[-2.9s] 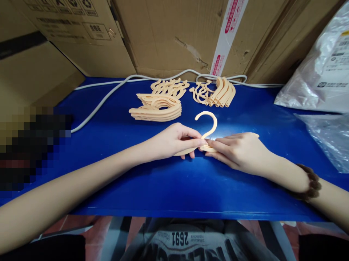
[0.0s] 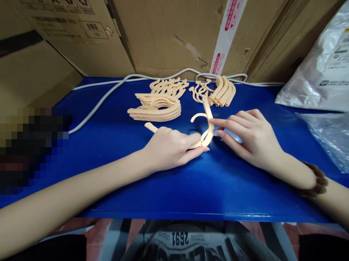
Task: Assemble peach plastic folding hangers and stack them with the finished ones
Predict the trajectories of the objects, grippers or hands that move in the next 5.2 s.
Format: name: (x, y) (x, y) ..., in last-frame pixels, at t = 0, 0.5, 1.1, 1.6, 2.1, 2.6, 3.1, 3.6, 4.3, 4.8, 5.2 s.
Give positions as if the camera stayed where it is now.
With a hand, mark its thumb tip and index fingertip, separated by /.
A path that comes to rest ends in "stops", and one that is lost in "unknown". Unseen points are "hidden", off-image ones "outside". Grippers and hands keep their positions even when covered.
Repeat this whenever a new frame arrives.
peach plastic folding hanger: (206, 138) (216, 138) (218, 135) (218, 133) (217, 134) (221, 130) (223, 128) (221, 128) (222, 126) stops
small peach plastic clip hook: hidden hidden hidden hidden hidden hidden (161, 80) (163, 77) (181, 103) (201, 132) (199, 130)
left hand: (207, 148)/(187, 147) (209, 161)/(199, 156) (207, 156)/(201, 151) (201, 146)/(200, 145) (206, 137)/(207, 128) (168, 80)/(158, 78) (162, 84)/(160, 82) (162, 81)/(163, 77) (232, 129)/(236, 131) (199, 133)/(197, 132) (199, 134)/(195, 132)
right hand: (218, 133)/(209, 122) (215, 138)/(214, 136) (225, 128)/(216, 129) (225, 126)/(218, 129) (220, 132)/(216, 130) (209, 152)/(206, 149) (210, 150)/(205, 143) (210, 148)/(205, 141) (214, 148)/(214, 145) (213, 145)/(205, 139) (211, 145)/(200, 136)

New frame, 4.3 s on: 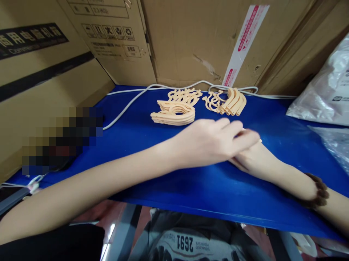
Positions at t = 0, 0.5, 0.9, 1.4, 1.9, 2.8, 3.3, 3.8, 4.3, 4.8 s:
small peach plastic clip hook: (195, 111) (212, 138) (210, 136) (209, 136) (211, 142) (207, 143) (207, 143) (208, 143) (209, 143) hidden
left hand: (241, 136)/(245, 139) (211, 139)/(208, 138) (210, 140)/(206, 138) (209, 137)/(203, 138) (210, 142)/(204, 144) (209, 149)/(201, 146) (212, 150)/(201, 146) (212, 150)/(199, 144) (214, 150)/(199, 144) (214, 149)/(199, 145)
right hand: (223, 153)/(223, 151) (222, 150)/(214, 145) (221, 151)/(211, 141) (220, 150)/(217, 146) (221, 152)/(216, 147) (219, 151)/(218, 148) stops

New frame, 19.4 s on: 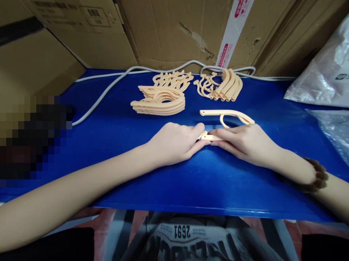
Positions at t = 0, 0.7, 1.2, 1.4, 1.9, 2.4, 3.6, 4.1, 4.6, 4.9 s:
left hand: (207, 141)/(195, 136) (206, 144)/(194, 139) (207, 143)/(192, 139) (207, 142)/(192, 139) (208, 142)/(193, 139) (208, 142)/(191, 141) (209, 143)/(192, 143) (209, 144)/(193, 143) (207, 146)/(193, 142) (207, 148)/(192, 144)

